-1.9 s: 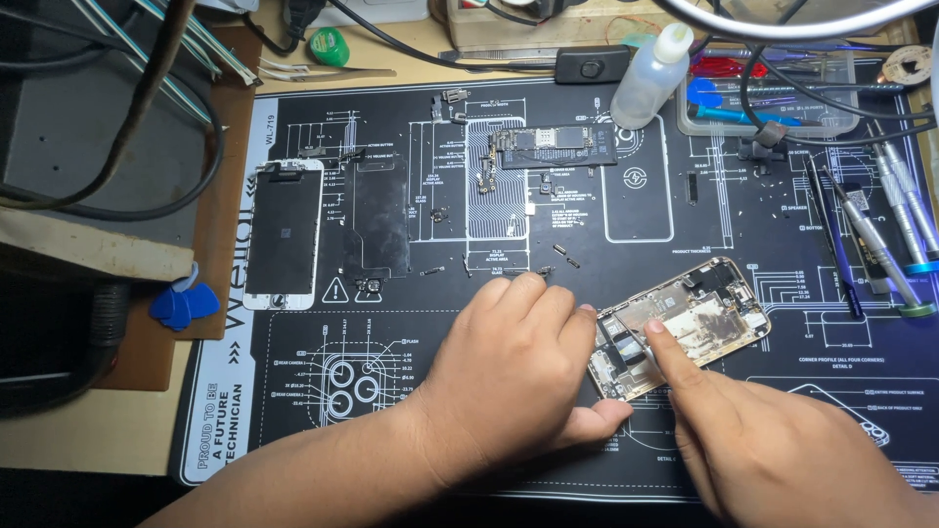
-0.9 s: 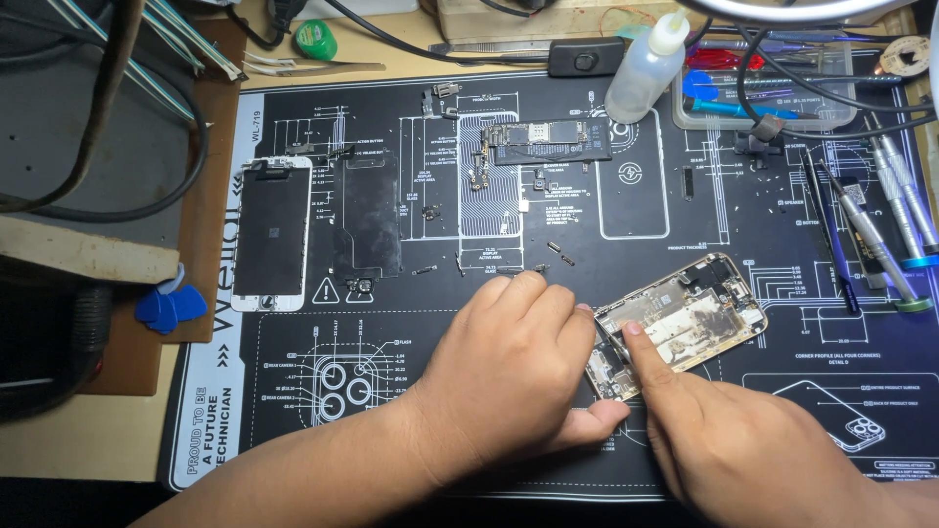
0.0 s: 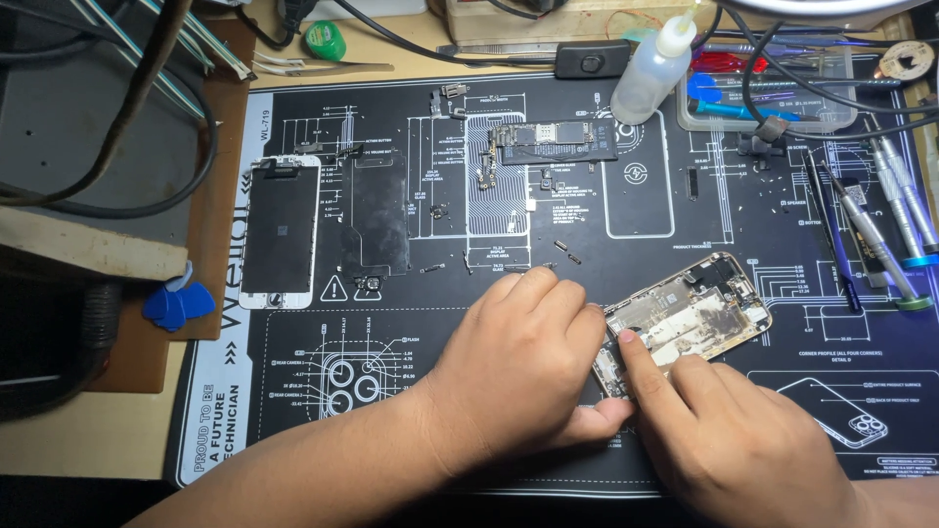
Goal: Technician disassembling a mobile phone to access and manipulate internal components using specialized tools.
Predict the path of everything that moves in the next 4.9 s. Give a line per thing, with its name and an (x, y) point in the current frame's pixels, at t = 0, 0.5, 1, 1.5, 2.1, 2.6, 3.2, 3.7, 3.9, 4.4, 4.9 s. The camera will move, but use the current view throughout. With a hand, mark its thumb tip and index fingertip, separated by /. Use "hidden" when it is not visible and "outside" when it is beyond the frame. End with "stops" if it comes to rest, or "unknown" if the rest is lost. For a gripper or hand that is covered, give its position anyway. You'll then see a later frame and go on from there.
silver screwdriver with red cap: (621, 356) (622, 353) (633, 355) (640, 352) (640, 355) (646, 356) (644, 352) (647, 348) (647, 346) (675, 338) (654, 259)
left hand: (625, 398)/(570, 347) (626, 401)/(570, 347) (627, 401)/(567, 347) (630, 401)/(568, 344) (632, 397)/(569, 344) (630, 403)/(584, 321) (631, 405)/(585, 318) (630, 407)/(579, 338) (629, 407)/(580, 339) (627, 407)/(581, 327) (620, 409)/(574, 348)
right hand: (656, 388)/(628, 331) (651, 384)/(634, 326) (656, 373)/(650, 332) (660, 364)/(674, 359) (644, 373)/(658, 336) (653, 369)/(664, 336) (660, 361)/(678, 364) (675, 361)/(680, 363) (674, 359)/(679, 362) (690, 344)/(696, 338) (687, 319)/(661, 252)

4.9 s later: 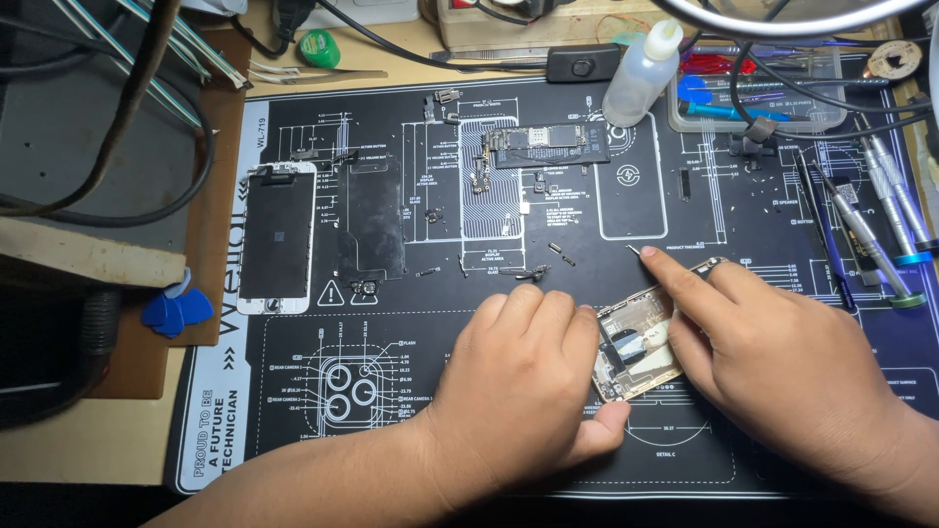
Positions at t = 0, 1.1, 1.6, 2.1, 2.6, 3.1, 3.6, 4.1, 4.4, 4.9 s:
gold phone rear housing: (672, 331) (670, 350) (670, 354) stops
silver screwdriver with red cap: (648, 260) (712, 277) (703, 301) (691, 302) (690, 301) (720, 279) (751, 293) (766, 241) (717, 247) (696, 259)
left hand: (616, 409)/(568, 349) (601, 373)/(591, 312) (591, 330)/(593, 324) (578, 325)/(587, 316) (586, 322)/(584, 319) (582, 322)/(582, 325) (587, 328)/(579, 327) stops
right hand: (682, 319)/(655, 252) (713, 291)/(670, 264) (665, 321)/(649, 298) (665, 317)/(639, 305) (658, 321)/(642, 304) (682, 301)/(659, 290) (757, 347)/(711, 299) (740, 255)/(708, 251) (675, 292)/(780, 138) (669, 298)/(737, 198)

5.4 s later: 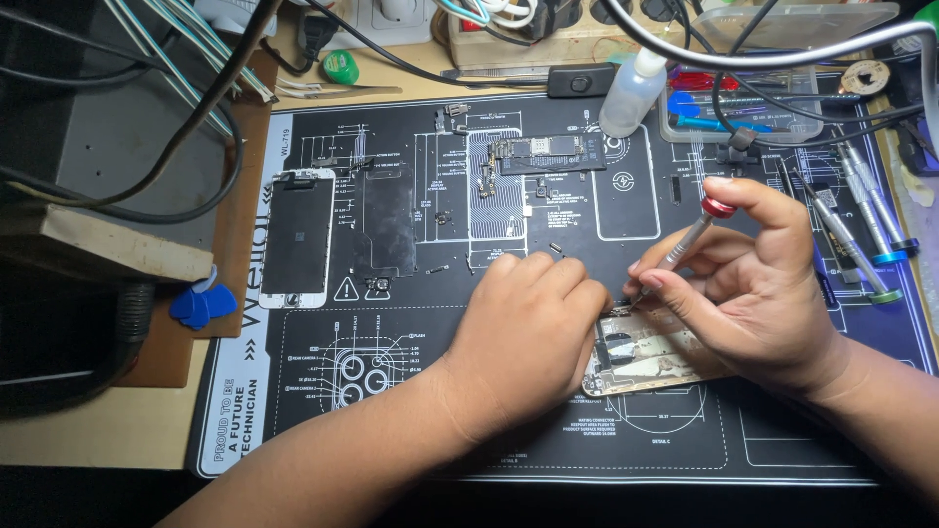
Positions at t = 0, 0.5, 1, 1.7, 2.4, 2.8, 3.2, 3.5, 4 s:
left hand: (590, 316)/(582, 317) (584, 312)/(572, 314) (585, 310)/(563, 317) (603, 324)/(576, 316) (589, 321)/(582, 328) (587, 322)/(596, 321) (584, 325)/(613, 320) (590, 327)/(607, 323) (594, 318)/(604, 310)

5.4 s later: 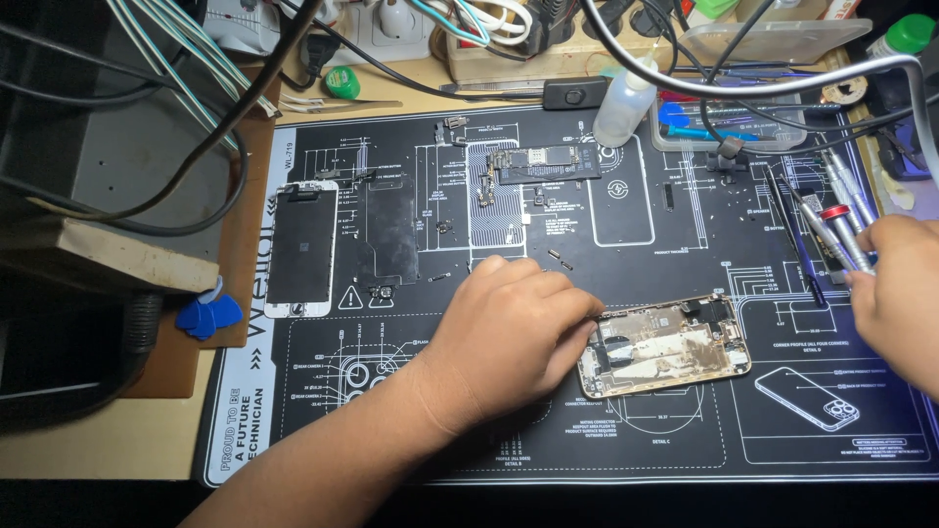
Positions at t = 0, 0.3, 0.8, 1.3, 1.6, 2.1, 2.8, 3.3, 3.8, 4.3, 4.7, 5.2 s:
translucent needle-tip squeeze bottle: (625, 106) (625, 106) (625, 106) (625, 106) (625, 101) (632, 115) (716, 269) (685, 291) (675, 288) stops
left hand: (591, 324)/(589, 317) (590, 323)/(588, 316) (589, 325)/(587, 318) (620, 385)/(586, 325) (622, 434)/(586, 319) (583, 343)/(597, 325) (612, 400)/(593, 309) (606, 408)/(586, 316) (608, 413)/(575, 320) (612, 417)/(576, 324) stops
right hand: (851, 271)/(871, 251) (861, 265)/(876, 241) (866, 256)/(879, 253) (633, 160)/(669, 86) (604, 129)/(662, 71) (636, 138)/(651, 98) (714, 290)/(682, 241) (687, 303)/(652, 282) (679, 308)/(645, 279) (682, 305)/(642, 283) (688, 312)/(641, 282) (682, 321)/(640, 284)

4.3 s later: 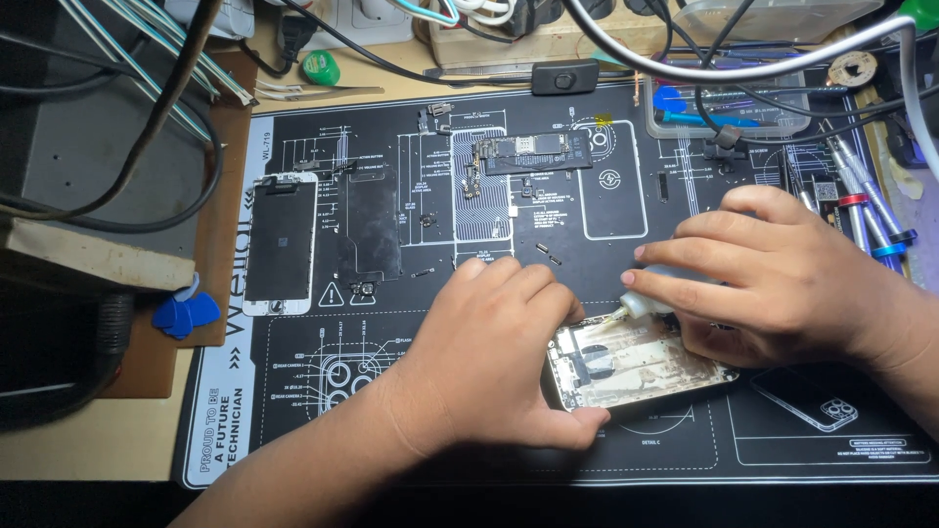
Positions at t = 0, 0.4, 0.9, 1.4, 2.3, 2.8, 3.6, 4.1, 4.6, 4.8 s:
translucent needle-tip squeeze bottle: (665, 292) (665, 294) (666, 296) (665, 299) (668, 298) (676, 301) (667, 309) stops
left hand: (600, 422)/(564, 324) (602, 427)/(564, 324) (602, 426)/(564, 324) (604, 427)/(564, 327) (590, 414)/(565, 320) (585, 404)/(565, 316) (597, 416)/(558, 322) (598, 417)/(557, 323) (594, 413)/(557, 323) (592, 410)/(551, 325)
right hand: (676, 305)/(634, 281) (682, 313)/(633, 281) (676, 322)/(632, 283) (675, 330)/(631, 287) (690, 320)/(639, 284) (687, 319)/(645, 287) (680, 330)/(635, 294) (676, 340)/(631, 297) stops

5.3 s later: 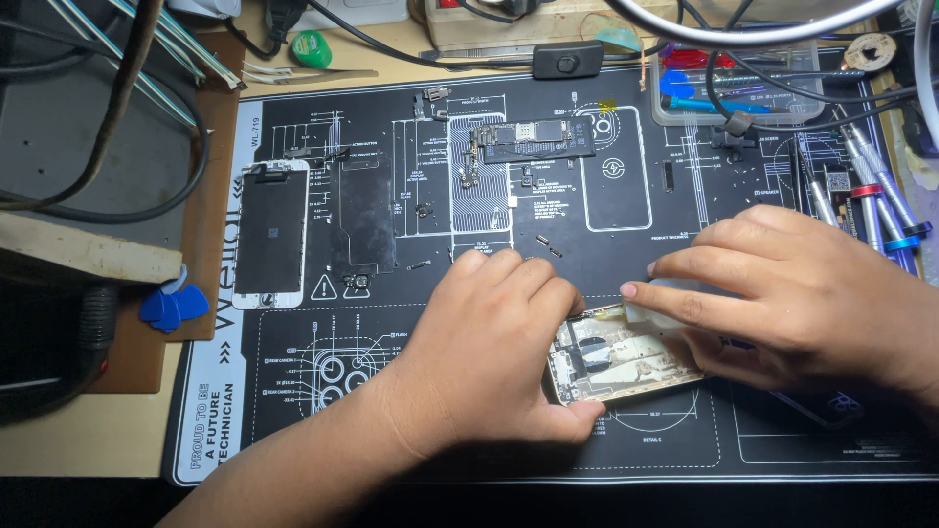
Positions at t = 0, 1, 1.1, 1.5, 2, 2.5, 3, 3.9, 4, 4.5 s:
gold phone rear housing: (637, 352) (637, 347) (638, 347) (638, 349) (636, 352) (634, 351) (639, 358) (644, 364) (642, 366) (639, 372)
translucent needle-tip squeeze bottle: (668, 307) (733, 222) (722, 193) (651, 100) (623, 66) stops
left hand: (596, 410)/(553, 318) (589, 405)/(550, 320) (589, 406)/(553, 321) (587, 409)/(543, 328) (588, 413)/(539, 333) (585, 409)/(544, 328) (592, 411)/(561, 316) (587, 318)/(563, 317) (591, 322)/(561, 319) (572, 286)/(544, 338)
right hand: (677, 340)/(630, 292) (728, 263)/(769, 171) (713, 236)/(754, 145) (645, 123)/(694, 62) (630, 85)/(654, 37) (641, 113)/(682, 80) (631, 322)/(595, 314) (621, 315)/(588, 326) (617, 316)/(589, 329) (609, 315)/(587, 338)

